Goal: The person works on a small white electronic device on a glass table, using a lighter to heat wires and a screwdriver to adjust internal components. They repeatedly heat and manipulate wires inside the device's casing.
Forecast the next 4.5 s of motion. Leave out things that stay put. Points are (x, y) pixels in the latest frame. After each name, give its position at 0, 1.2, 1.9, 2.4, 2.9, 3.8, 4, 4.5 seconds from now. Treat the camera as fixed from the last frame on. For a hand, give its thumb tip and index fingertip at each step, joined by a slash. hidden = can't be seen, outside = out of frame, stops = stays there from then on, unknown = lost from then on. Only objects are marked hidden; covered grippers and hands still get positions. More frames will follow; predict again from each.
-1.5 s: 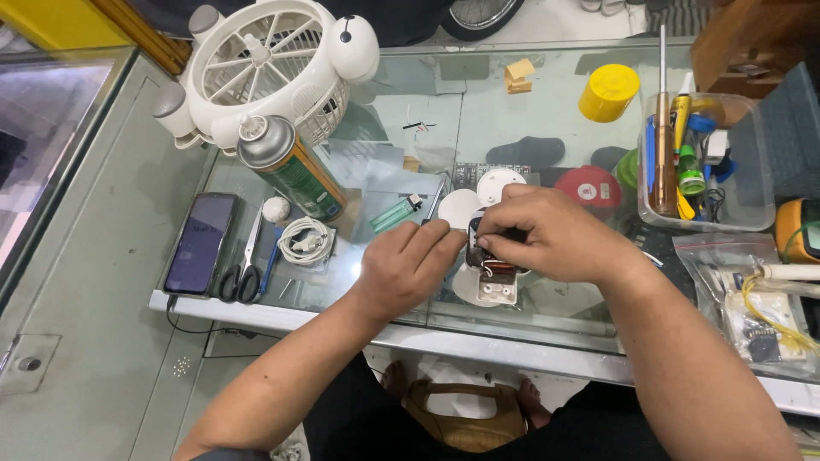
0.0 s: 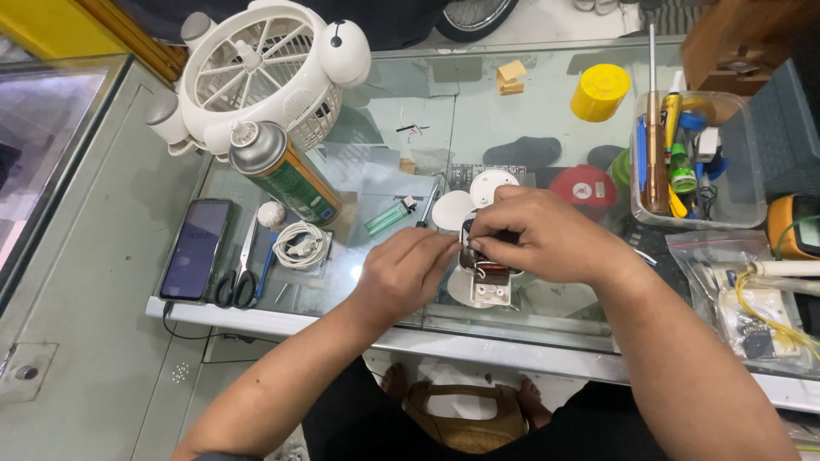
left hand: (460, 242)/(461, 238) (449, 240)/(452, 259) (456, 244)/(457, 234) (446, 228)/(447, 258) (457, 239)/(462, 235) (471, 264)/(468, 265) (468, 265)/(468, 266) (479, 257)/(475, 259)
right hand: (479, 242)/(473, 246) (479, 243)/(469, 245) (479, 244)/(469, 242) (479, 243)/(471, 245) (479, 243)/(467, 244) (496, 206)/(469, 192) (520, 190)/(496, 175) (492, 235)/(487, 237)

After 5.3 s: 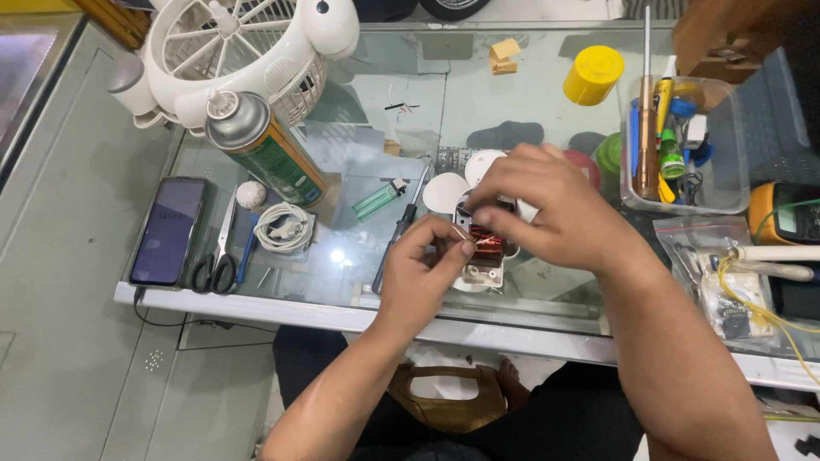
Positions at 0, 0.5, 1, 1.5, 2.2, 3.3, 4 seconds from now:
green lighter: (379, 197) (379, 197) (383, 199) (386, 200) (374, 252) hidden (431, 272)
dark-handled screwdriver: (405, 222) (405, 222) (405, 222) (405, 222) (405, 222) (393, 181) (373, 160)
left hand: (469, 243)/(463, 243) (472, 232)/(470, 201) (440, 225)/(435, 207) (392, 206)/(388, 180) (360, 237)/(389, 228) (382, 223)/(363, 207) (430, 234)/(441, 279)
right hand: (471, 213)/(472, 212) (459, 264)/(476, 233) (461, 254)/(467, 254) (461, 260)/(464, 254) (470, 256)/(461, 251) stops

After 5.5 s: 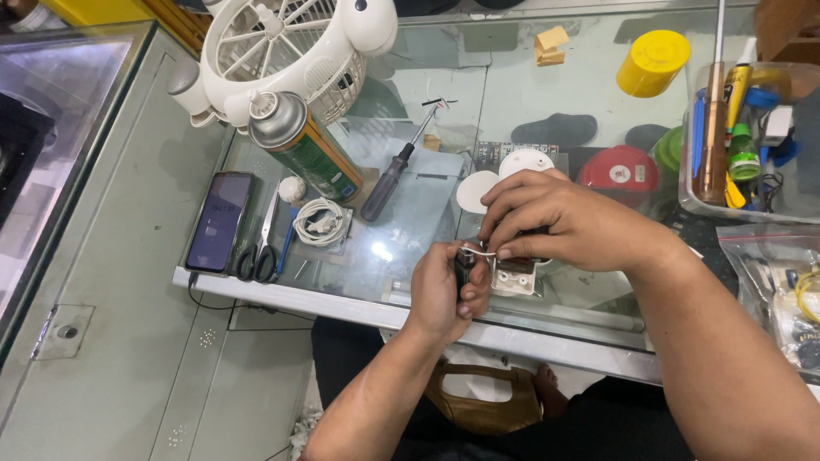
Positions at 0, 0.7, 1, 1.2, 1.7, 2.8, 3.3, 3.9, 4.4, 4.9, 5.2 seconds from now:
green lighter: (463, 271) (464, 272) (465, 273) (466, 274) (395, 249) hidden (391, 251) stops
left hand: (460, 242)/(473, 277) (463, 244)/(473, 277) (464, 245)/(475, 276) (463, 244)/(477, 277) (403, 253)/(402, 233) (460, 240)/(470, 242) (359, 249)/(365, 220) (474, 246)/(472, 230) (508, 235)/(509, 231) stops
right hand: (491, 256)/(487, 260) (490, 257)/(486, 259) (492, 258)/(488, 259) (491, 257)/(487, 259) (493, 259)/(491, 261) (490, 260)/(490, 268) (501, 259)/(497, 264) (494, 258)/(492, 258) (516, 220)/(511, 216) stops

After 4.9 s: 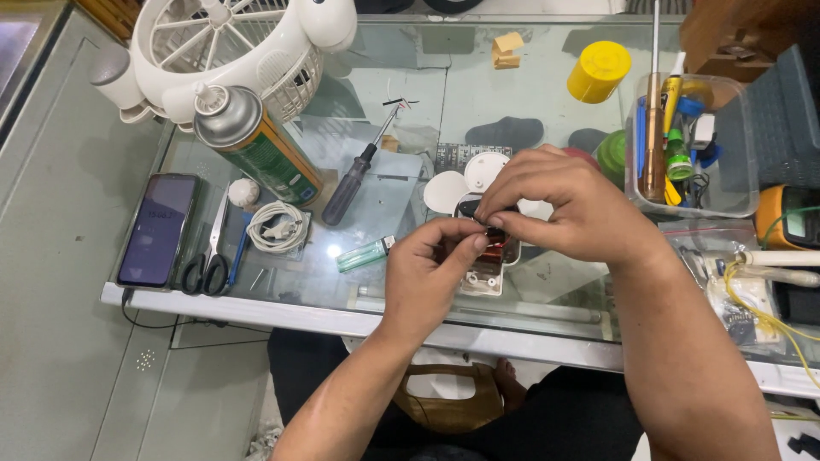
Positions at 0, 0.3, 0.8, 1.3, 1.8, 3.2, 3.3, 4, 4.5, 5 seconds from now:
left hand: (483, 236)/(483, 228) (479, 234)/(482, 229) (479, 233)/(482, 228) (479, 232)/(479, 227) (484, 235)/(484, 229) (470, 232)/(471, 232) (471, 232)/(474, 232) (466, 235)/(467, 234) (453, 235)/(453, 236) (449, 254)/(441, 232)
right hand: (485, 220)/(482, 222) (485, 218)/(480, 222) (483, 220)/(481, 222) (483, 218)/(481, 222) (483, 224)/(486, 227) (480, 228)/(475, 227) (481, 228)/(476, 228) (485, 223)/(476, 228) (491, 226)/(474, 222) (475, 248)/(477, 250)

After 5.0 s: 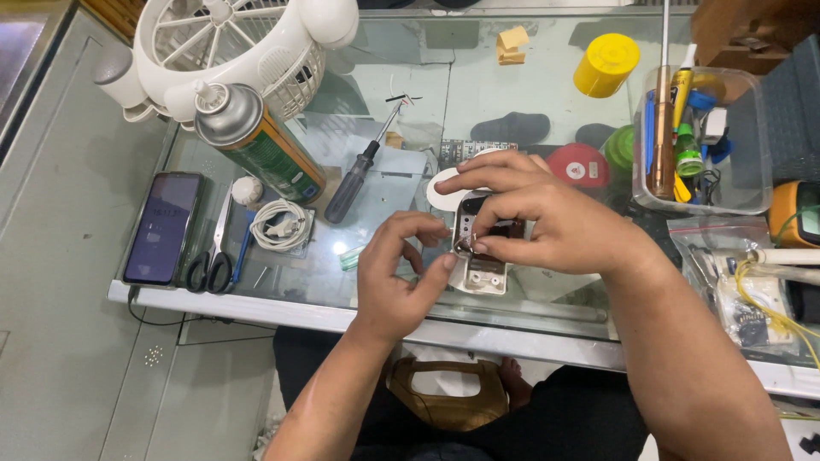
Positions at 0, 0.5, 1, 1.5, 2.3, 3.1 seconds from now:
left hand: (449, 253)/(441, 231) (472, 242)/(463, 229) (445, 245)/(450, 247) (463, 239)/(466, 231) (442, 235)/(451, 208) (454, 211)/(473, 208)
right hand: (476, 247)/(478, 248) (476, 246)/(475, 246) (476, 245)/(476, 245) (476, 245)/(468, 242) (477, 246)/(480, 250) (488, 244)/(459, 242)

